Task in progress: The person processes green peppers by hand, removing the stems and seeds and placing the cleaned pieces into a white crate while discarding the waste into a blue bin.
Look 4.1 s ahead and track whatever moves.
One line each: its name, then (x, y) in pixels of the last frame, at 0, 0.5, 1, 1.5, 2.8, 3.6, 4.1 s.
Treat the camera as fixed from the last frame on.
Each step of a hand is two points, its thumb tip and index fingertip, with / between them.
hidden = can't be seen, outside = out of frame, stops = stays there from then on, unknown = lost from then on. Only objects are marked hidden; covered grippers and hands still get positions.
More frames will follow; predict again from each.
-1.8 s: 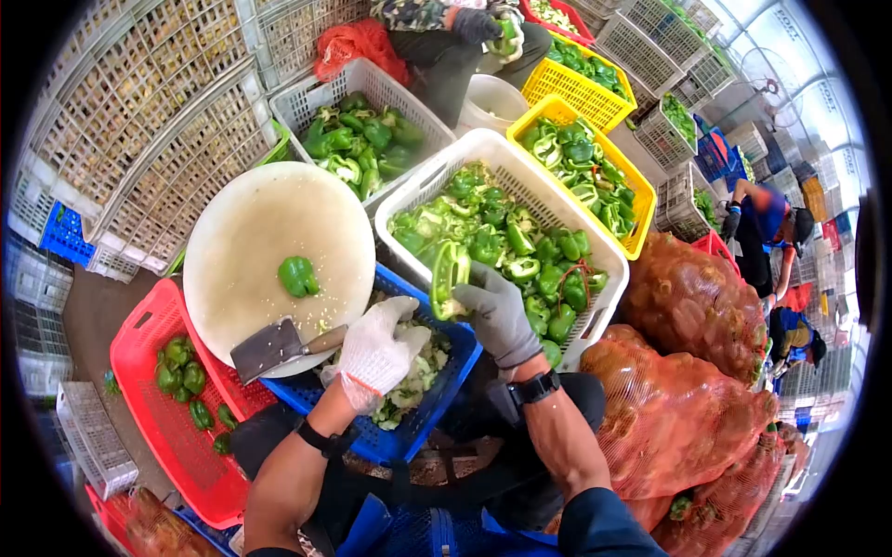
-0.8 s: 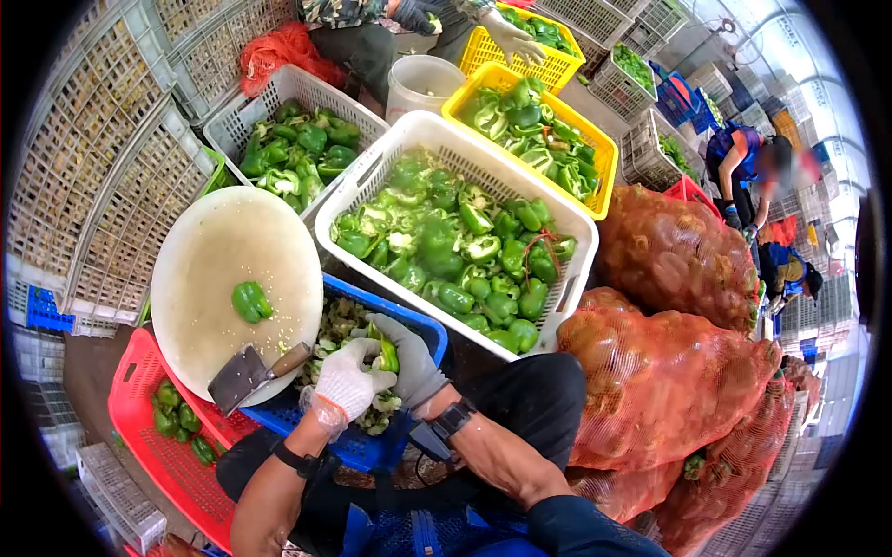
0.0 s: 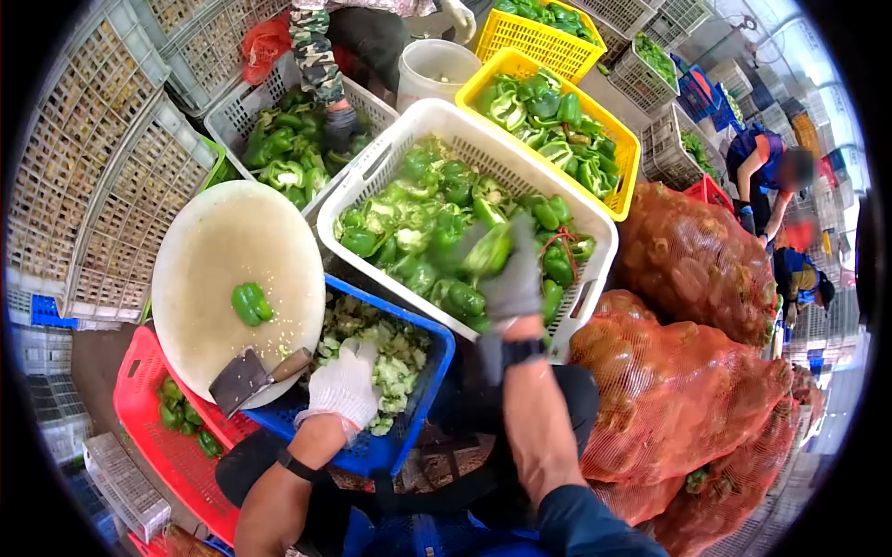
wide green pepper half: hidden (447, 226) (419, 241) (350, 348) (388, 375) hidden hidden
left hand: (374, 385)/(367, 356) (378, 390)/(368, 365) (370, 362)/(351, 334) (335, 360)/(341, 327) (404, 397)/(380, 389) (387, 412)/(372, 389) (380, 414)/(369, 396)
right hand: (519, 220)/(492, 217) (431, 240)/(453, 231) (409, 257)/(422, 239) (370, 329)/(359, 293) (376, 336)/(368, 338) (487, 307)/(497, 291) (493, 319)/(504, 310)

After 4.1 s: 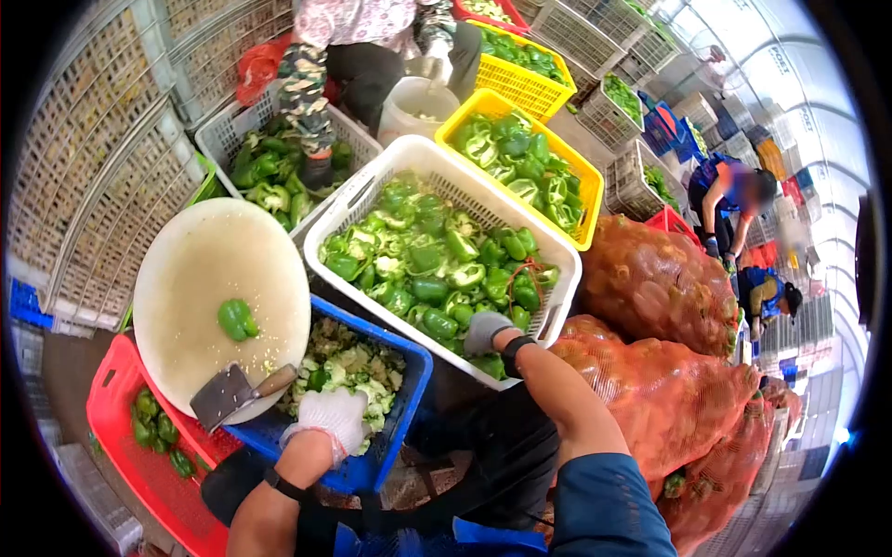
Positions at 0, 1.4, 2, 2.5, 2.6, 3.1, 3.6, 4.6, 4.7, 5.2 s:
green pepper piece: (467, 343) (364, 368) hidden hidden hidden hidden hidden hidden hidden hidden
green pepper piece: hidden hidden hidden (393, 318) (384, 346) (356, 368) (375, 354) hidden hidden hidden
light green pepper half: (505, 361) (505, 361) (505, 361) (505, 361) (505, 361) (505, 361) (505, 361) hidden hidden (433, 328)
left hand: (366, 426)/(354, 410) (364, 392)/(353, 383) (370, 406)/(357, 376) (368, 379)/(352, 335) (375, 385)/(360, 341) (371, 399)/(359, 369) (370, 391)/(346, 377) (367, 411)/(357, 385) (366, 412)/(356, 386) (372, 390)/(357, 356)
right hand: (466, 341)/(476, 333) (367, 324)/(361, 322) (445, 277)/(464, 270) (404, 323)/(409, 315) (382, 362)/(382, 346) (366, 341)/(344, 330) (368, 356)/(379, 343) (501, 369)/(509, 356) (500, 360)/(507, 349) (450, 317)/(450, 314)

